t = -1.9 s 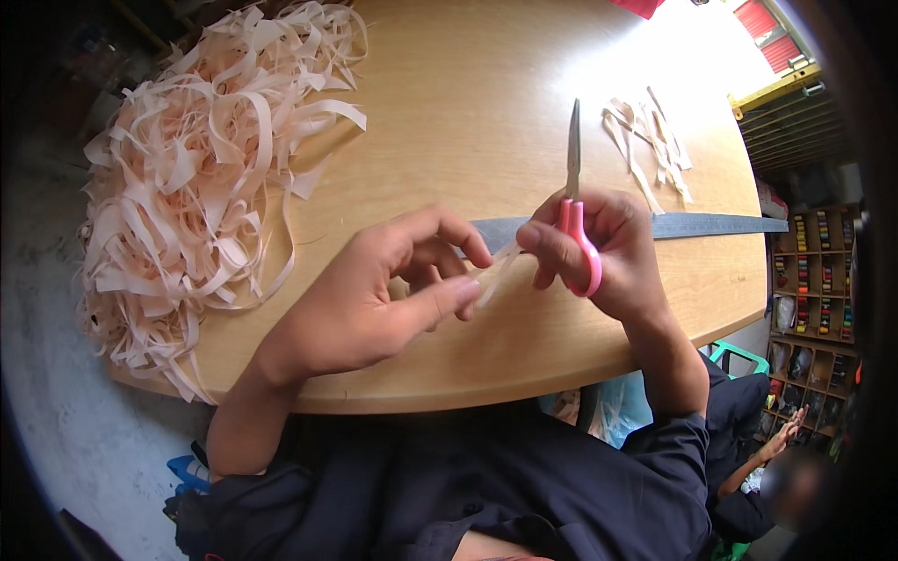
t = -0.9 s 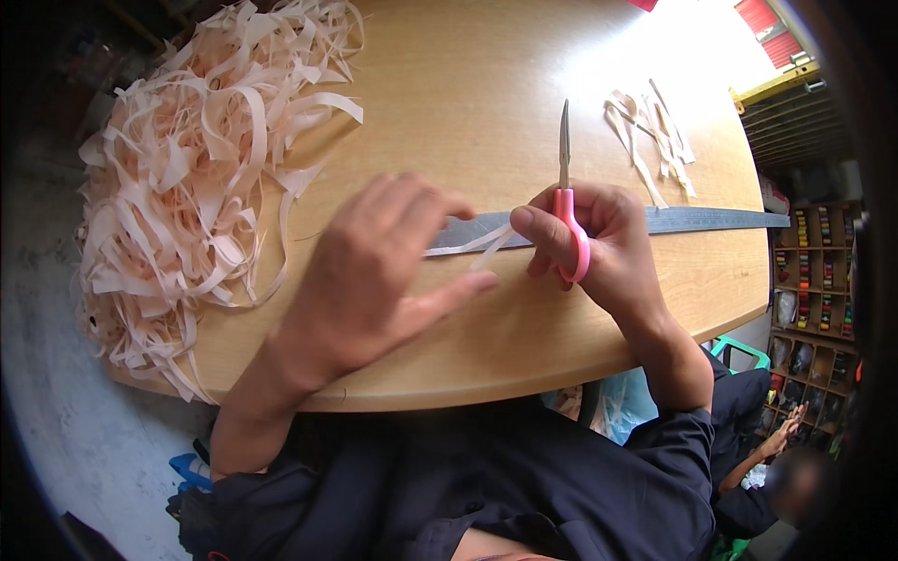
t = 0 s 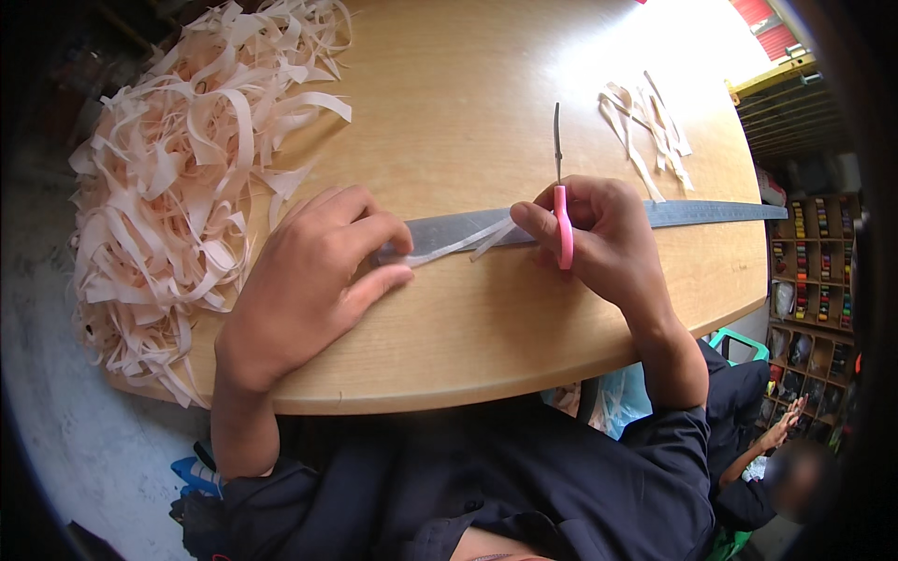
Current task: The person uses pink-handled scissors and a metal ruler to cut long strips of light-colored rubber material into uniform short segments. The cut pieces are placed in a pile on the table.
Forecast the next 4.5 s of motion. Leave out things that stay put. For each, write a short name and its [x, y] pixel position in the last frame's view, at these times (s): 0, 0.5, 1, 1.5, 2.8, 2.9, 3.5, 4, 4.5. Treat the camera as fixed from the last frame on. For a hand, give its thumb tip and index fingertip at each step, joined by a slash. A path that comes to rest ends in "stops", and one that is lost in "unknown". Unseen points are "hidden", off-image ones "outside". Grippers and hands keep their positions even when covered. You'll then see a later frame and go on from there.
pink-handled scissors: [560, 192] [567, 192] [590, 178] [578, 184] [578, 183] [578, 185] [521, 220] [600, 176] [668, 142]
short pale rubber strip: [470, 243] [453, 223] [483, 221] [496, 231] [474, 234] [471, 235] [449, 242] [553, 181] [629, 140]
left hand: [394, 265]/[388, 247] [374, 253]/[371, 239] [460, 248]/[469, 226] [461, 258]/[477, 239] [478, 304]/[498, 251] [479, 303]/[500, 252] [351, 202]/[354, 123] [285, 161]/[288, 122] [200, 130]/[202, 82]
right hand: [515, 212]/[532, 222] [521, 210]/[539, 213] [541, 193]/[554, 195] [528, 206]/[551, 196] [535, 205]/[559, 200] [535, 207]/[559, 201] [506, 239]/[525, 224] [573, 174]/[576, 173] [634, 131]/[660, 130]

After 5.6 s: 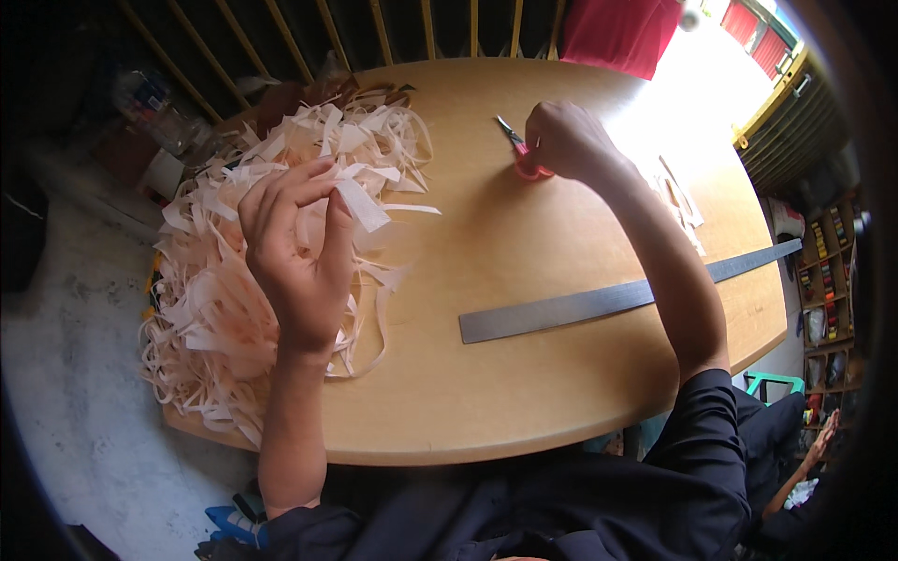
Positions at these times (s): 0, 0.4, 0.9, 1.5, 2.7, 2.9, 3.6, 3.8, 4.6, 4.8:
pale rubber strip: [359, 203] [412, 217] [483, 109] [529, 67] [580, 72] [589, 71] [570, 117] [505, 290] [464, 311] [497, 307]
long pale rubber strip with flared end: hidden hidden [514, 132] [510, 83] [472, 201] stops
left hand: [338, 194]/[338, 184] [407, 223]/[401, 206] [389, 212]/[386, 206] [367, 200]/[362, 183] [415, 230]/[412, 176] [468, 251]/[459, 195] [460, 225]/[441, 182] [492, 284]/[499, 235] [339, 282]/[334, 282] [456, 307]/[469, 272]
right hand: [519, 156]/[536, 154] [413, 233]/[434, 247] [514, 85]/[513, 108] [608, 31]/[590, 45] [601, 54]/[595, 57] [622, 29]/[609, 34] [590, 149]/[567, 136] [536, 288]/[529, 272] [567, 268]/[578, 264] [596, 214]/[609, 215]

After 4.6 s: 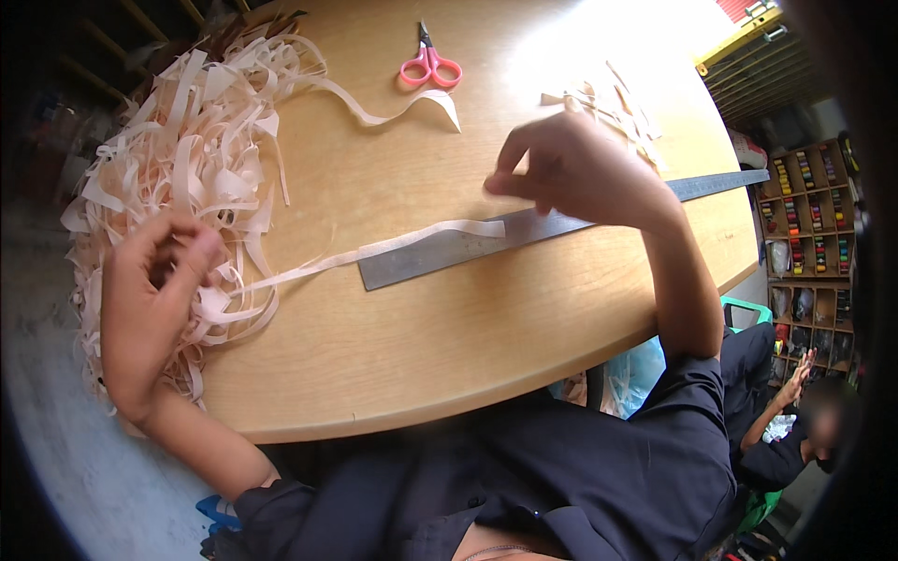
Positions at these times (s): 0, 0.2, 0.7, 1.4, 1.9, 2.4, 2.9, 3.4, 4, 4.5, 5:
pink-handled scissors: [428, 59] [428, 59] [428, 59] [428, 59] [428, 59] [499, 90] [521, 104] [561, 59] [552, 124] [513, 194] [515, 194]
pale rubber strip: [368, 251] [398, 243] [416, 261] [429, 260] [395, 264] [395, 262] [397, 262] [395, 262] [437, 258] [435, 259] [386, 271]
left hand: [220, 245]/[217, 245] [348, 249]/[357, 204] [458, 327]/[467, 263] [470, 320]/[482, 261] [479, 317]/[489, 257] [481, 313]/[491, 254] [484, 312]/[493, 253] [482, 313]/[492, 251] [475, 317]/[488, 256] [473, 318]/[484, 258] [343, 288]/[337, 281]
right hand: [494, 185]/[509, 181] [527, 120]/[545, 122] [511, 148]/[525, 144] [503, 149]/[515, 147] [497, 133]/[498, 102] [519, 98]/[532, 87] [542, 117]/[542, 99] [555, 76]/[553, 50] [522, 158]/[536, 133] [510, 224]/[522, 197] [512, 232]/[531, 205]

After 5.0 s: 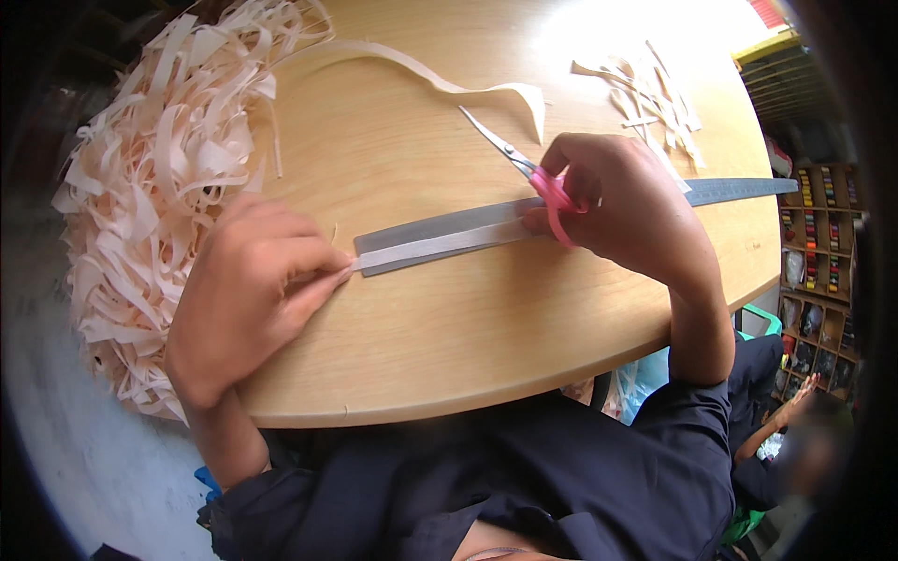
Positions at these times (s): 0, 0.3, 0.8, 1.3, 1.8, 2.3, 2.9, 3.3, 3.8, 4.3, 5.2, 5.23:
pink-handled scissors: [539, 178] [541, 177] [541, 177] [482, 312] [458, 335] [454, 325] [489, 265] [491, 231] [506, 213] [694, 91] [540, 201] [543, 193]
pale rubber strip: [386, 257] [382, 257] [381, 254] [390, 233] [416, 247] [400, 239] [370, 228] [357, 208] [366, 204] [375, 200] [433, 245] [430, 241]
short pale rubber strip: hidden hidden hidden hidden hidden hidden [443, 240] [426, 208] [438, 208] [669, 147] hidden hidden
left hand: [338, 272]/[331, 265] [339, 270]/[330, 267] [341, 268]/[330, 257] [342, 253]/[343, 241] [364, 254]/[373, 248] [358, 247]/[362, 240] [341, 235]/[343, 231] [329, 217]/[332, 204] [339, 201]/[350, 174] [365, 200]/[372, 177] [446, 252]/[458, 192] [446, 252]/[456, 193]
right hand: [531, 219]/[555, 191] [544, 212]/[552, 181] [534, 213]/[555, 181] [476, 388]/[516, 361] [449, 388]/[498, 399] [446, 391]/[477, 386] [476, 339]/[504, 330] [472, 254]/[492, 212] [494, 218]/[504, 187] [670, 97]/[685, 89] [482, 237]/[503, 214] [487, 228]/[506, 208]

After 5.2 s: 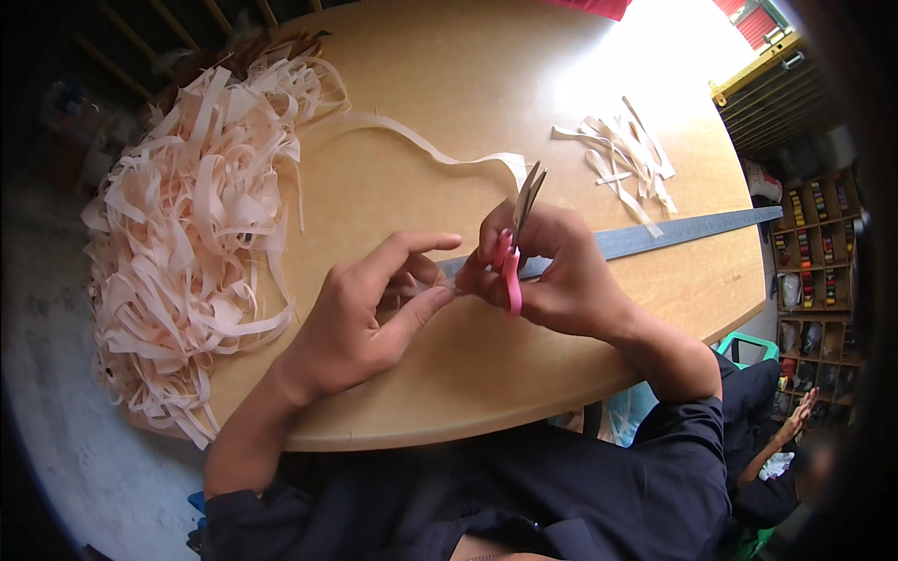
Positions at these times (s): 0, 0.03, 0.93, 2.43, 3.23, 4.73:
pink-handled scissors: [512, 250] [514, 243] [527, 214] [545, 204] [539, 205] [531, 222]
pale rubber strip: [428, 288] [426, 284] [432, 280] [439, 280] stops
left hand: [440, 294]/[450, 243] [439, 294]/[448, 245] [363, 286]/[358, 267] [459, 340]/[471, 283] [457, 343]/[470, 286] [357, 306]/[361, 282]
right hand: [469, 281]/[486, 261] [472, 273]/[489, 256] [491, 266]/[515, 241] [525, 233]/[549, 210] [521, 231]/[544, 207] [513, 250]/[533, 224]

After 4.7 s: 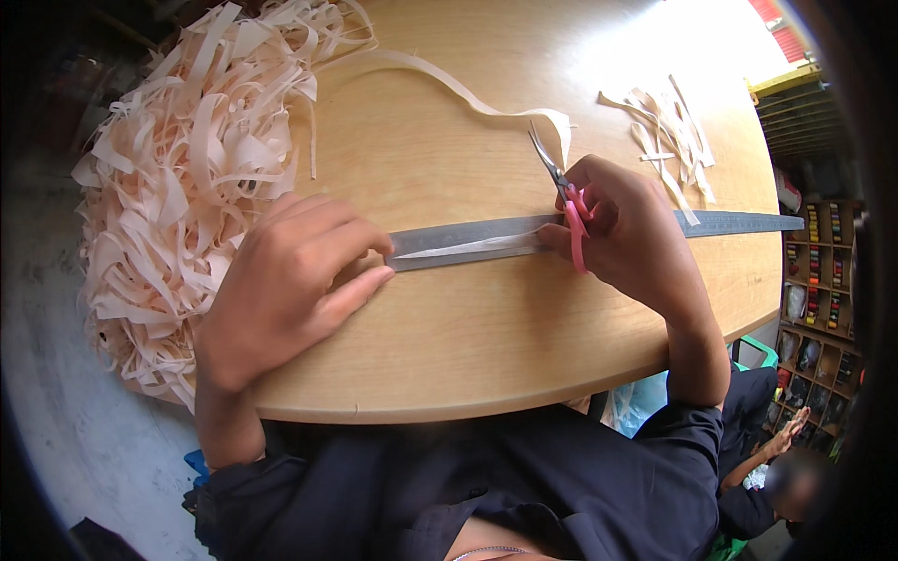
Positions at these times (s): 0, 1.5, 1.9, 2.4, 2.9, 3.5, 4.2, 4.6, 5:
pink-handled scissors: [570, 198] [541, 225] [703, 118] [558, 160] [619, 178] [682, 124] [760, 123] [775, 126] [771, 124]
pale rubber strip: [470, 248] [476, 230] [680, 179] hidden hidden hidden hidden hidden hidden
long pale rubber strip with flared end: [470, 100] [470, 100] [470, 100] [438, 117] [509, 196] [450, 113] [510, 72] [533, 56] [539, 55]
left hand: [372, 274]/[379, 247] [412, 265]/[432, 225] [383, 219]/[394, 162] [423, 261]/[445, 195] [445, 256]/[440, 238] [288, 151]/[271, 157] [264, 136]/[253, 132] [238, 128]/[237, 115] [236, 124]/[232, 110]
right hand: [547, 226]/[572, 200] [525, 237]/[539, 210] [682, 121]/[697, 115] [548, 169]/[557, 145] [579, 171]/[591, 156] [638, 120]/[659, 112] [722, 103]/[740, 103] [744, 109]/[760, 113] [747, 115]/[761, 118]

